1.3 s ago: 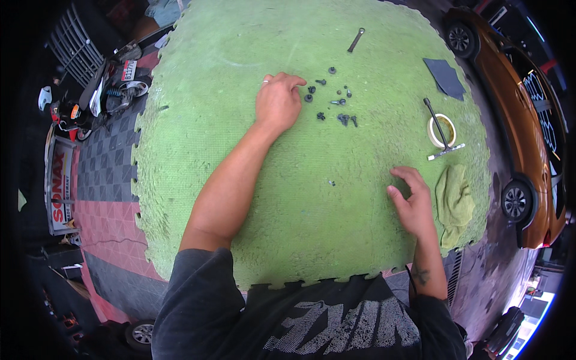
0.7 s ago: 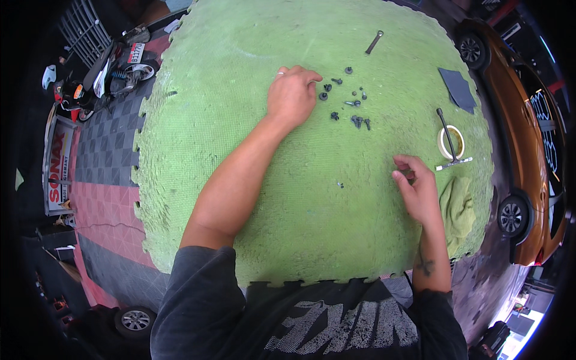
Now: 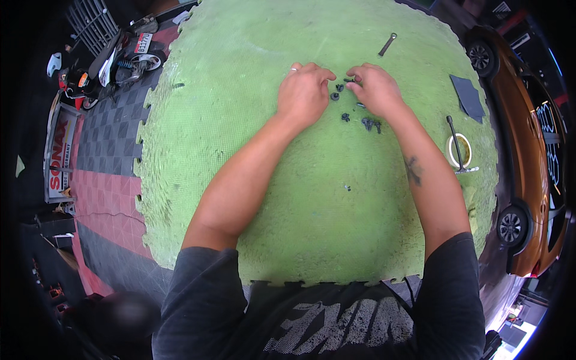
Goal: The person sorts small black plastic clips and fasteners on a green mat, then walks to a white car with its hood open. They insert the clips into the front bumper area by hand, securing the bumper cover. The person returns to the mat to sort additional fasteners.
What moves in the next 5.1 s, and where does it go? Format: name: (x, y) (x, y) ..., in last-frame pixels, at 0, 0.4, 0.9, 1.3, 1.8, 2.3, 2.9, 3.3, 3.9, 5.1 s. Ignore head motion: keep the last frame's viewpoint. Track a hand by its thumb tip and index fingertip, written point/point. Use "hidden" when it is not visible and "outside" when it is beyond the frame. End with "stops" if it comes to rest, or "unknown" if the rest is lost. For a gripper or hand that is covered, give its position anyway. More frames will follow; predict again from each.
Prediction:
black bolt: (350, 80) (385, 109) (382, 121) stops
silver screw: (360, 104) (360, 104) (360, 104) (360, 104) (373, 100) (391, 103) (385, 104) stops
small dark screw: (376, 99) (376, 99) (376, 99) (376, 99) (376, 99) (376, 99) (374, 98) (400, 88) (432, 193) (433, 295)
left hand: (322, 84)/(330, 79) (324, 83)/(330, 79) (322, 85)/(328, 81) (323, 85)/(328, 80) (325, 84)/(329, 79) (325, 85)/(329, 80) (323, 84)/(329, 79) (315, 77)/(325, 72) (307, 66)/(310, 59) (366, 72)/(355, 64)
right hand: (352, 83)/(353, 76) (390, 112)/(388, 107) (396, 109)/(391, 104) (383, 106)/(379, 97) (378, 103)/(376, 93) (393, 107)/(392, 98) (379, 102)/(378, 93) (400, 92)/(400, 88) (432, 196)/(431, 189) (431, 298)/(432, 294)

